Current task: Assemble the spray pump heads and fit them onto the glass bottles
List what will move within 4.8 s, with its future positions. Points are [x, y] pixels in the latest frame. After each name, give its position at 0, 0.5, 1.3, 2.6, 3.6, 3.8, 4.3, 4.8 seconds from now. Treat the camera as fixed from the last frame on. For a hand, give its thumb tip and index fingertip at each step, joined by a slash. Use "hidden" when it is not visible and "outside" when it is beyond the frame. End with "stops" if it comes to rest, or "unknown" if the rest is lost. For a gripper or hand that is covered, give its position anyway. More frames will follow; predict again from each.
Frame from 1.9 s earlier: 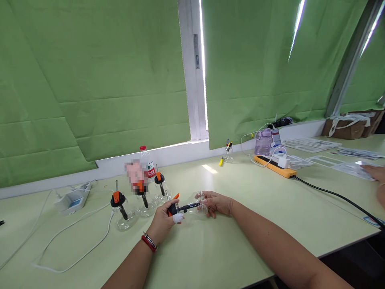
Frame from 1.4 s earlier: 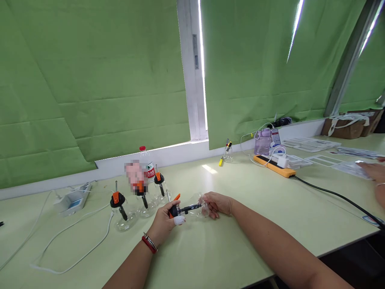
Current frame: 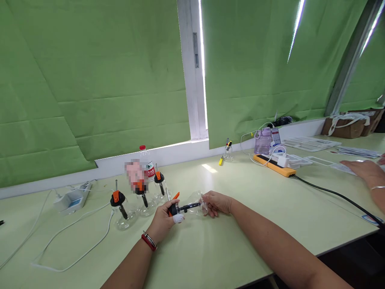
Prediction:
right hand: [201, 195]/[201, 208] [202, 205]/[197, 202] [203, 206]/[195, 192] [203, 207]/[196, 198] [203, 204]/[195, 195] [202, 199]/[197, 201] stops

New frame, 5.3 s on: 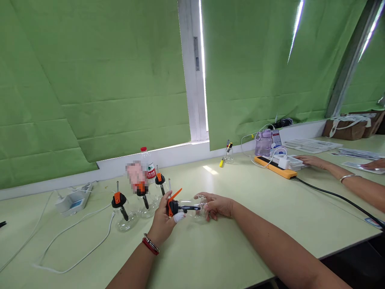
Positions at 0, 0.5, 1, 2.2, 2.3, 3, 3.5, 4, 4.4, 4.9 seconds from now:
clear glass bottle: [194, 210] [185, 221] [179, 220] [183, 233] [181, 237] [171, 242] stops
black and orange spray pump head: [172, 206] [180, 198] [175, 201] [179, 202] [178, 202] [174, 210] stops
black pump tube: [192, 208] [184, 219] [177, 216] [180, 222] [179, 231] [170, 236] [171, 235] stops
left hand: [183, 213]/[172, 191] [183, 214]/[177, 193] [184, 224]/[183, 203] [185, 233]/[187, 210] [183, 228]/[186, 208] [176, 205]/[177, 208] stops
right hand: [204, 208]/[195, 199] [197, 234]/[192, 212] [191, 224]/[192, 216] [201, 186]/[200, 194] [201, 187]/[201, 197] [195, 197]/[197, 204] [194, 198]/[197, 200] stops

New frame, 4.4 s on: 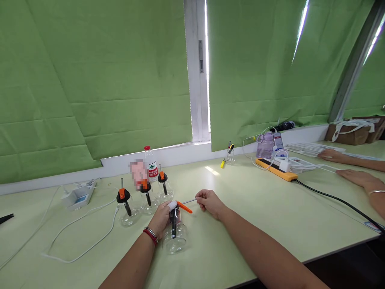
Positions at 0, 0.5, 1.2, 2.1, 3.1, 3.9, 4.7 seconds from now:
clear glass bottle: [174, 237] [174, 237] [176, 230] [191, 209] [191, 204] [191, 206] [188, 200]
black pump tube: [174, 230] [174, 230] [175, 226] [189, 208] [189, 204] [189, 206] [187, 199]
left hand: [179, 202]/[179, 208] [178, 201]/[178, 208] [174, 199]/[174, 206] [174, 196]/[175, 200] [171, 196]/[172, 205] stops
right hand: [194, 198]/[197, 199] [195, 197]/[196, 198] [197, 201]/[197, 202] [196, 201]/[194, 205] [200, 217]/[192, 190] [196, 213]/[192, 192] [200, 197]/[187, 192]

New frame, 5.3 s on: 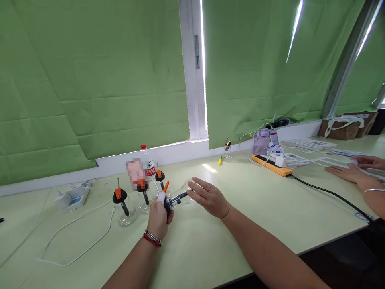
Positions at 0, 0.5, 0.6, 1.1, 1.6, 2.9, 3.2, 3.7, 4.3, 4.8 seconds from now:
clear glass bottle: [185, 196] [189, 194] [189, 191] [196, 203] [225, 176] [231, 177] stops
black and orange spray pump head: [167, 203] [171, 204] [170, 202] [167, 198] [167, 200] [170, 200] [175, 204] [177, 207] stops
black pump tube: [182, 196] [187, 195] [186, 192] [187, 198] [186, 198] [186, 202] [191, 202] stops
left hand: [166, 192]/[169, 200] [175, 196]/[175, 202] [174, 196]/[174, 200] [173, 196]/[172, 197] [174, 197]/[171, 199] [174, 197]/[173, 195] [183, 211]/[178, 193] [185, 206]/[183, 206] [186, 209]/[183, 216] [185, 207]/[181, 214]
right hand: [196, 194]/[187, 194] [199, 192]/[190, 190] [195, 198]/[191, 184] [201, 220]/[191, 190] [222, 180]/[230, 173] [187, 203]/[185, 200] [190, 203]/[189, 208] [194, 203]/[193, 202] [197, 206]/[192, 201] [196, 206]/[190, 202]

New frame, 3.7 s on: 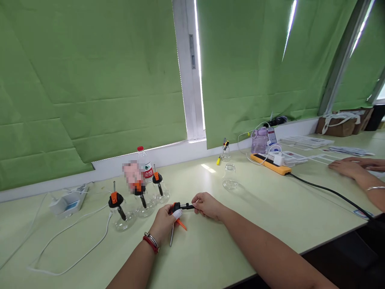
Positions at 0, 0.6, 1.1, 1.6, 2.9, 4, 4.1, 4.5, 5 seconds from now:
left hand: [183, 208]/[182, 209] [184, 211]/[181, 219] [183, 210]/[180, 217] [184, 209]/[179, 217] [185, 209]/[181, 217] [183, 208]/[180, 216] stops

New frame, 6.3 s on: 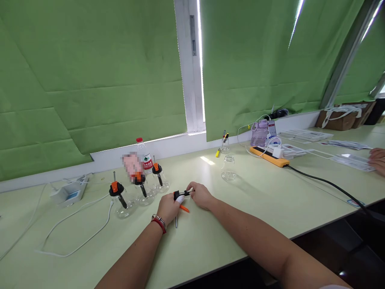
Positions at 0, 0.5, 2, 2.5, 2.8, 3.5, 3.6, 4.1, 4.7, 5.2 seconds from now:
black pump tube: [188, 193] [188, 193] [188, 193] [189, 192] [199, 186] [205, 183] [207, 183] [209, 182] [202, 184] [203, 187]
right hand: [192, 194]/[187, 191] [192, 194]/[187, 189] [192, 194]/[187, 191] [192, 194]/[189, 192] [200, 188]/[199, 187] [206, 180]/[207, 182] [207, 179]/[208, 181] [212, 180]/[211, 180] [204, 183]/[206, 183] [205, 192]/[205, 185]

